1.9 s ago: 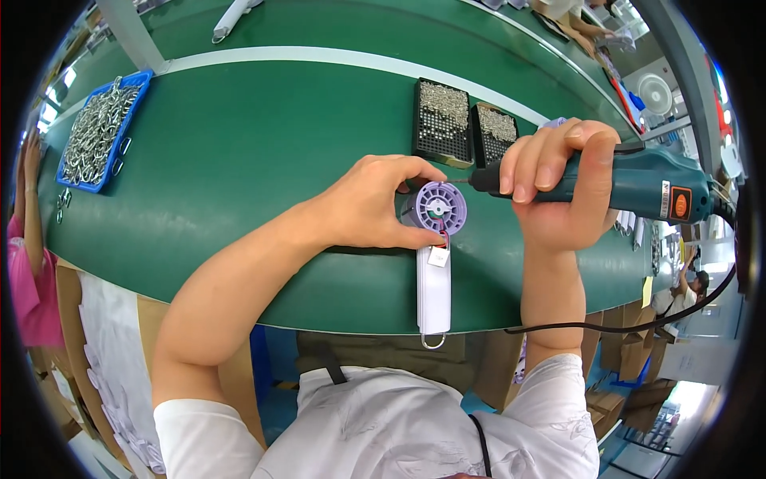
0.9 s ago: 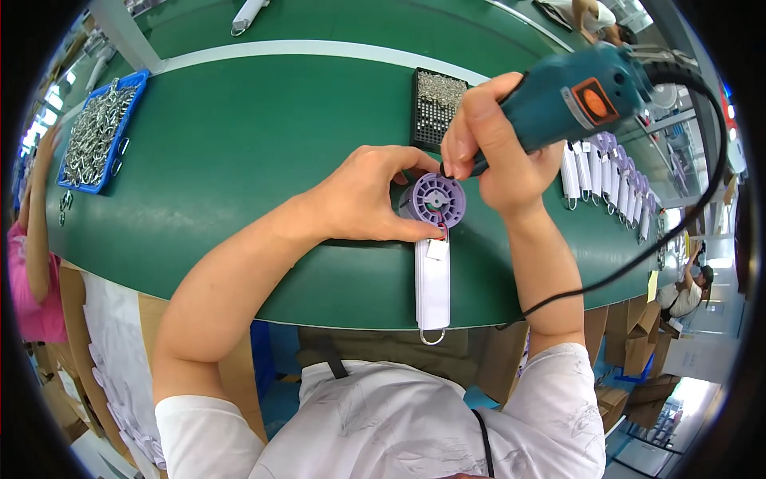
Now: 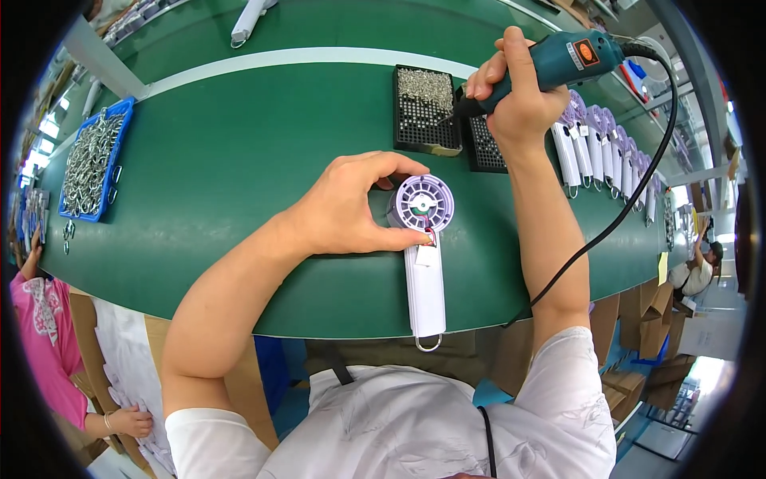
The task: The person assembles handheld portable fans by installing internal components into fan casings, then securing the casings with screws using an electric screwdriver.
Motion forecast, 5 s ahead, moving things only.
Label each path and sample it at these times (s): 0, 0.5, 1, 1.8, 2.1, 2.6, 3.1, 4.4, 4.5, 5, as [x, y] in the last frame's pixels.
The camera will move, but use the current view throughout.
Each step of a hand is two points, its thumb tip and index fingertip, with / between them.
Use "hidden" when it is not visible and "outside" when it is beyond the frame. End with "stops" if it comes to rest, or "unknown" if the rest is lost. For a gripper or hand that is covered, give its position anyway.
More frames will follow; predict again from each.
teal electric screwdriver: [548, 67] [544, 67] [543, 69] [572, 75] [579, 94] [555, 90] [515, 90] [644, 279] [646, 267] [654, 249]
white and purple handheld fan: [424, 256] [425, 257] [425, 256] [419, 239] [411, 230] [412, 231] [403, 227] [647, 257] [647, 251] [647, 234]
white and purple handheld fan: [249, 18] [249, 18] [249, 18] [249, 18] [249, 18] [249, 18] [249, 18] [371, 5] [374, 2] [382, 6]
left hand: [420, 240]/[424, 174] [420, 241]/[426, 174] [420, 239]/[425, 173] [413, 224]/[409, 160] [402, 211]/[396, 152] [404, 212]/[397, 152] [396, 208]/[391, 153] [374, 13]/[332, 17] [385, 15]/[344, 19] [376, 4]/[352, 13]
right hand: [509, 35]/[500, 45] [504, 36]/[496, 47] [503, 37]/[495, 47] [543, 34]/[527, 42] [576, 50]/[536, 51] [514, 53]/[490, 71] [420, 109]/[434, 112] [633, 287]/[636, 293] [637, 277]/[641, 284] [646, 247]/[652, 251]

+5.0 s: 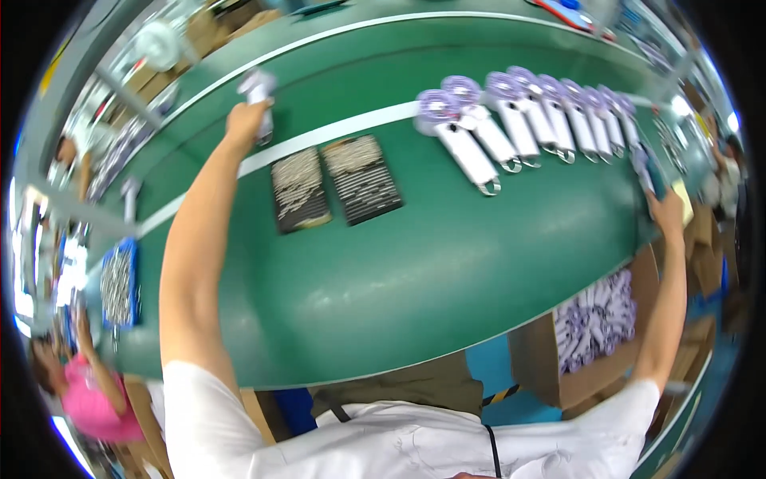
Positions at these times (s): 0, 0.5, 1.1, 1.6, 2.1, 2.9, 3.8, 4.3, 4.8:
teal electric screwdriver: [655, 180] [630, 186] [273, 137] [295, 122] [294, 126] [269, 145] [215, 237] [207, 262] [221, 255]
white and purple handheld fan: [260, 103] [222, 271] [208, 284] [206, 270] [204, 273] [199, 277] [187, 284] [189, 284] [197, 284]
left hand: [256, 104]/[246, 119] [250, 261]/[249, 273] [273, 266]/[278, 271] [271, 267]/[278, 265] [272, 267]/[278, 267] [270, 259]/[276, 265] [271, 259]/[276, 264] [273, 255]/[279, 262] [270, 260]/[263, 264]
right hand: [645, 184]/[655, 184] [611, 160]/[584, 133] [230, 145]/[238, 148] [261, 116]/[264, 123] [260, 119]/[267, 125] [244, 118]/[235, 134] [206, 216]/[200, 233] [194, 263]/[215, 271] [204, 249]/[189, 246]

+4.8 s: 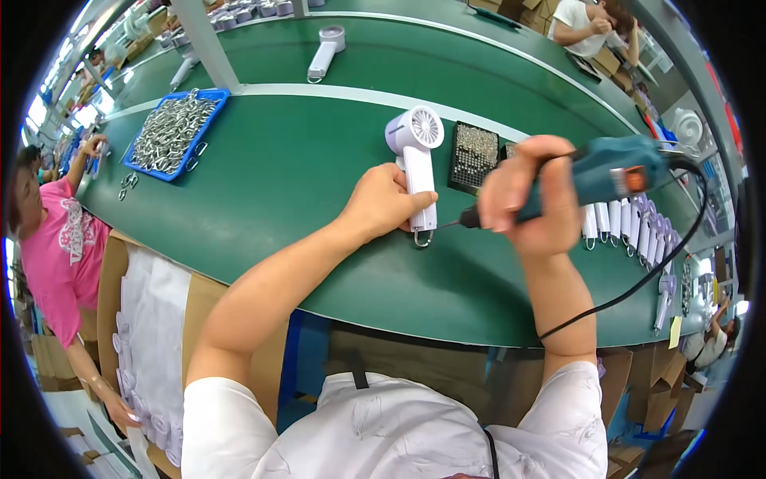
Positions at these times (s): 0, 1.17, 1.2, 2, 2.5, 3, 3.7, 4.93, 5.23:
teal electric screwdriver: [574, 180] [487, 187] [487, 186] [553, 118] [547, 120] [548, 120] [552, 147] [622, 186] [614, 177]
white and purple handheld fan: [418, 169] [432, 256] [432, 255] [454, 257] stops
left hand: [430, 195]/[412, 194] [426, 236]/[445, 186] [427, 235]/[444, 185] [450, 244]/[462, 191] [449, 243]/[463, 191] [449, 241]/[463, 191] [450, 241]/[462, 192] [442, 239]/[461, 192] [440, 238]/[459, 189]
right hand: [537, 158]/[511, 141] [461, 199]/[466, 213] [462, 198]/[466, 211] [526, 92]/[521, 98] [522, 88]/[516, 107] [520, 95]/[517, 101] [537, 118]/[510, 120] [608, 152]/[600, 155] [594, 148]/[587, 151]

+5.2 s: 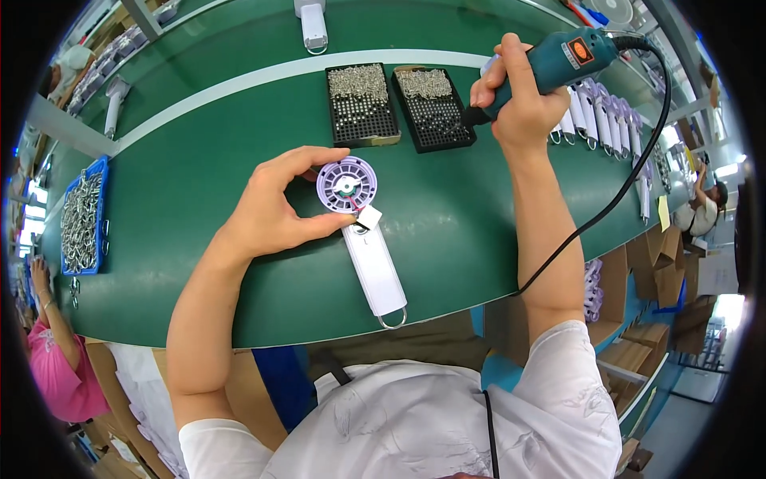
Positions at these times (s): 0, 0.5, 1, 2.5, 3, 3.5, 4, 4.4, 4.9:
teal electric screwdriver: [546, 72] [537, 71] [539, 71] [543, 68] [452, 68] [363, 51] [440, 6] [398, 25] [387, 27]
left hand: [344, 220]/[345, 154] [344, 221]/[345, 155] [343, 222]/[345, 154] [356, 217]/[350, 149] stops
right hand: [506, 41]/[498, 49] [498, 41]/[491, 53] [506, 39]/[499, 53] [523, 22]/[502, 30] [391, 37]/[364, 42] [281, 72]/[304, 88] outside [346, 7]/[347, 29] [332, 20]/[335, 40]

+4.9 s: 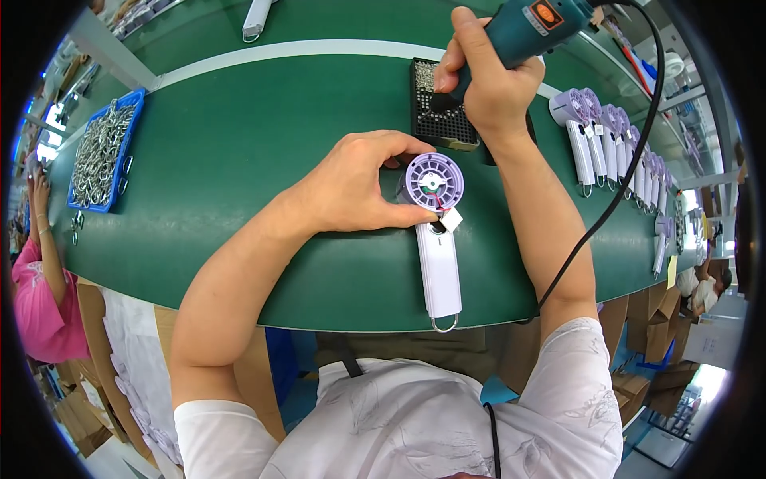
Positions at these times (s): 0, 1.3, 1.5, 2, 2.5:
teal electric screwdriver: [509, 43] [605, 124] [578, 120] [543, 114] [439, 259]
white and purple handheld fan: hidden [436, 237] [437, 235] [432, 233] [445, 217]
right hand: [460, 16]/[454, 35] [568, 81]/[542, 87] [517, 97]/[502, 101] [472, 116]/[462, 108] [434, 279]/[463, 233]

